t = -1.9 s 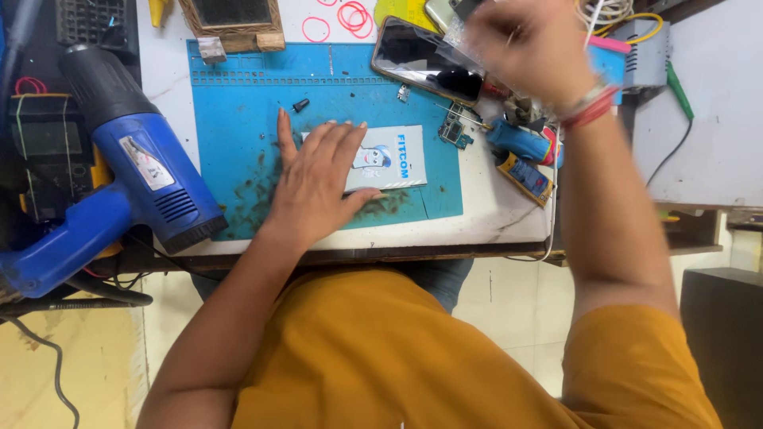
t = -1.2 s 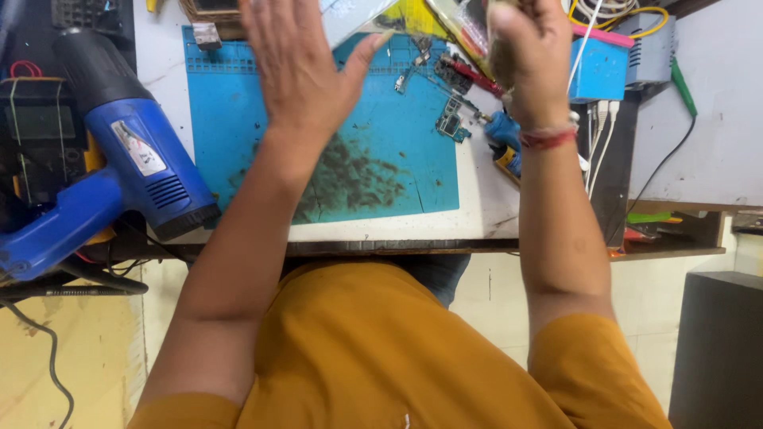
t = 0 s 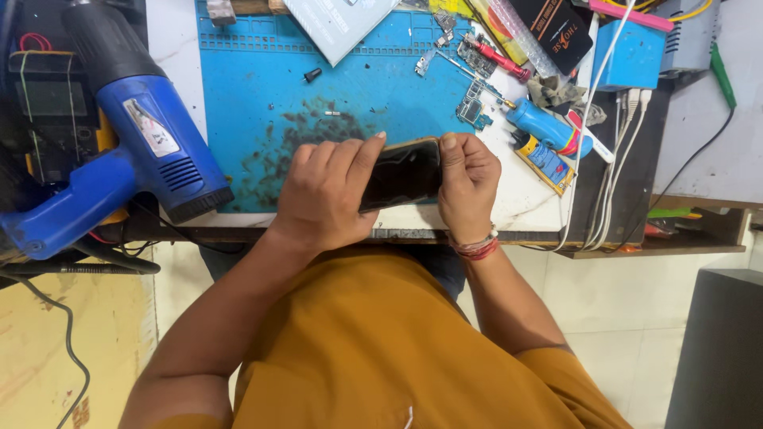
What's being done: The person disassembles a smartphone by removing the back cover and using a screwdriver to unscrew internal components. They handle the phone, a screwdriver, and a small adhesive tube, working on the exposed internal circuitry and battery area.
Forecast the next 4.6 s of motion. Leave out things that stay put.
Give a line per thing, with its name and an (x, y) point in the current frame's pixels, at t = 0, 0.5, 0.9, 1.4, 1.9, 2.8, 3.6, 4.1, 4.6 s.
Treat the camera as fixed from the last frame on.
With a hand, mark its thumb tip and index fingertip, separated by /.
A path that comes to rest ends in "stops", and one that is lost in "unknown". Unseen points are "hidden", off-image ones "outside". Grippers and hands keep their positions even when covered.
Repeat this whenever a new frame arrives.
dark blue-grey smartphone: (387, 176) (389, 170) (402, 185) (392, 177) (389, 179) (368, 144) (325, 121) (338, 129) (368, 183)
yellowed translucent phone case: (391, 176) (393, 170) (405, 183) (399, 183) (398, 188) (372, 184) hidden hidden hidden
left hand: (371, 205)/(382, 135) (374, 202)/(380, 126) (381, 212)/(395, 146) (379, 203)/(384, 127) (372, 211)/(382, 128) (343, 134)/(395, 139) (276, 94)/(351, 82) (289, 102)/(355, 92) (362, 172)/(384, 168)
right hand: (450, 137)/(435, 152) (443, 147)/(430, 157) (456, 146)/(448, 178) (449, 160)/(461, 127) (444, 170)/(463, 152) (402, 165)/(418, 148) (683, 210)/(712, 206) (457, 206)/(478, 172) (420, 89)/(449, 42)

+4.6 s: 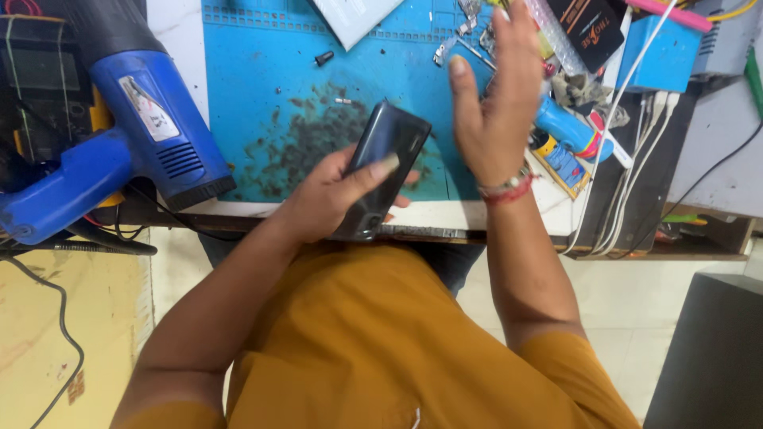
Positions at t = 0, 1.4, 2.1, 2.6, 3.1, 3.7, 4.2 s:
dark blue-grey smartphone: (381, 170) (363, 145) stops
left hand: (380, 160)/(401, 155) (339, 62)/(334, 47) (334, 63)/(329, 40) (330, 79)/(319, 41) (347, 100)/(328, 58) (388, 182)/(374, 112) (417, 172)/(433, 155)
right hand: (448, 72)/(486, 20) (469, 146)/(480, 134) (640, 121)/(643, 118) unknown

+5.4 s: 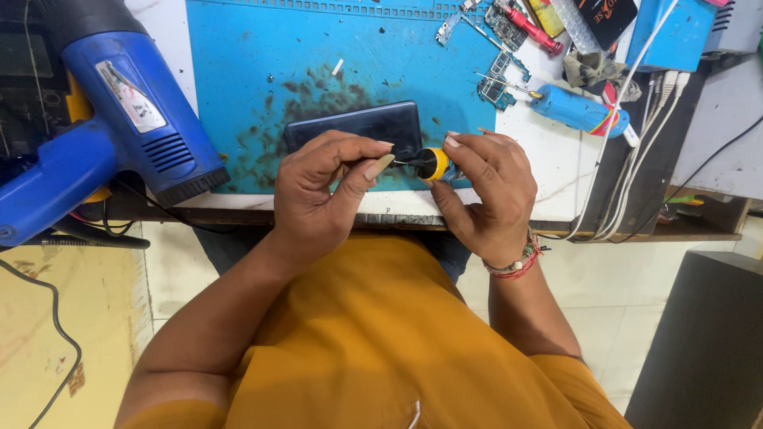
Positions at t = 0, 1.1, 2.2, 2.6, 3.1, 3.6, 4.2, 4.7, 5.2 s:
dark blue-grey smartphone: (354, 129) (354, 129) (354, 129) (354, 129) (354, 129) (370, 129) (381, 129) (381, 126) (374, 133)
yellow and blue adhesive tube: (444, 164) (443, 167) (443, 169) (438, 179) (383, 82) (390, 52) (402, 4) stops
left hand: (375, 166)/(385, 150) (375, 168)/(383, 154) (375, 168)/(383, 156) (376, 169)/(386, 159) (355, 152)/(319, 99) (384, 171)/(364, 103) (385, 169)/(359, 103) (384, 169)/(357, 104) (381, 176)/(358, 105)
right hand: (434, 179)/(449, 142) (434, 179)/(446, 145) (439, 180)/(448, 153) (428, 193)/(438, 154) (381, 99)/(384, 44) (432, 145)/(442, 123) (427, 152)/(440, 132) (655, 56)/(661, 44) (733, 15)/(731, 17)

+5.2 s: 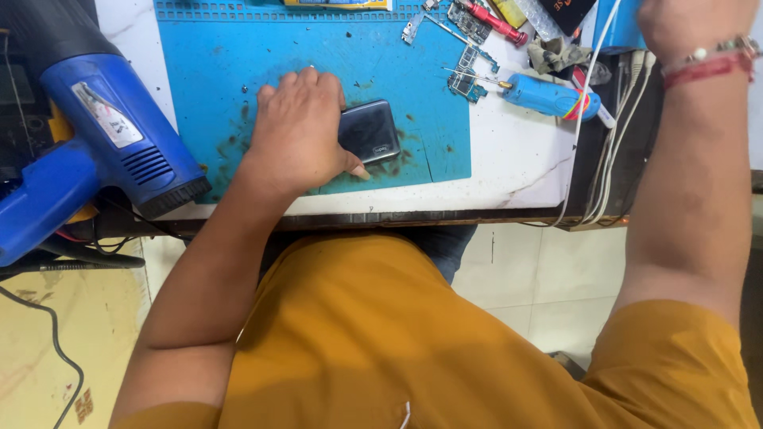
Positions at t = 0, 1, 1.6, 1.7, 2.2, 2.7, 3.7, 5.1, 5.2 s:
dark blue-grey smartphone: (353, 135) (367, 139) (355, 136) (347, 147) (364, 164) (361, 163) (335, 88) (297, 114) (299, 115)
pink utility knife: hidden (395, 115) (415, 119) (425, 113) (453, 100) (450, 99) (376, 159) (417, 108) (442, 106)
left hand: (363, 176)/(334, 109) (359, 170)/(348, 105) (375, 162)/(347, 102) (369, 119)/(346, 109) (373, 109)/(412, 144) (370, 108)/(408, 142) (346, 109)/(337, 67) (290, 112)/(276, 57) (297, 126)/(257, 58)
right hand: outside (378, 137)/(393, 107) (392, 137)/(395, 122) (401, 132)/(401, 116) (420, 127)/(421, 116) (420, 129)/(421, 121) (363, 141)/(367, 122) (403, 117)/(426, 90) (414, 124)/(424, 117)

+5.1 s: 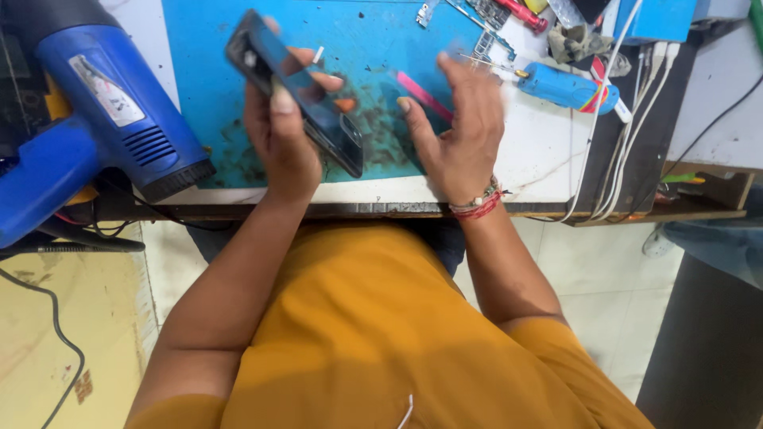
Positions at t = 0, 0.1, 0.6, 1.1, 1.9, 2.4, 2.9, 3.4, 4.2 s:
dark blue-grey smartphone: (298, 95) (297, 96) (367, 146) (376, 143) (363, 163) stops
pink utility knife: (423, 95) (443, 96) stops
dark reflective sheet: hidden hidden hidden hidden hidden hidden hidden (579, 55) (614, 44)
left hand: (291, 96)/(277, 38) (297, 111)/(257, 38) (399, 192)/(336, 166) (387, 241)/(329, 140) (305, 143)/(402, 160) stops
right hand: (408, 104)/(433, 77) (420, 112)/(430, 105) (402, 167)/(368, 133) (407, 157)/(386, 129) (451, 151)/(448, 125) (587, 52)/(620, 35) (584, 48)/(620, 32) (596, 50)/(603, 42) (646, 26)/(649, 21)

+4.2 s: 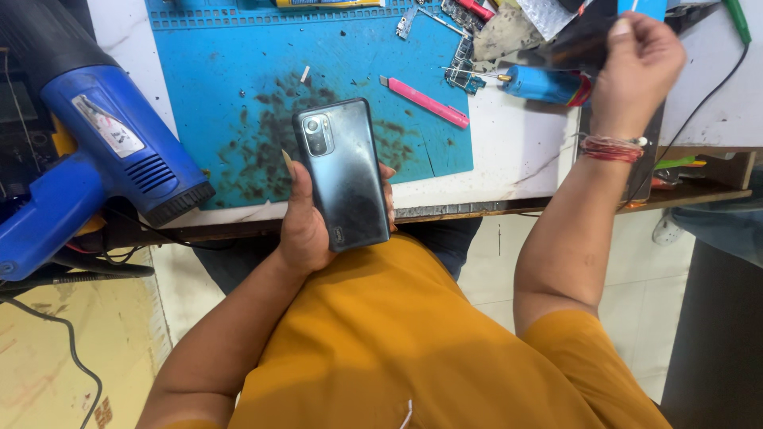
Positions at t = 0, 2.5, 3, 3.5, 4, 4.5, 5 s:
dark blue-grey smartphone: (343, 174) (336, 180) (336, 186) (329, 183) (324, 174) (328, 178) (340, 193)
yellow and black ESD anti-static film: hidden hidden hidden (406, 22) (408, 86) (414, 90) (412, 111)
left hand: (284, 165)/(385, 170) (258, 163)/(379, 178) (261, 171)/(380, 182) (253, 171)/(376, 181) (258, 159)/(371, 172) (266, 165)/(364, 172) (281, 172)/(372, 179)

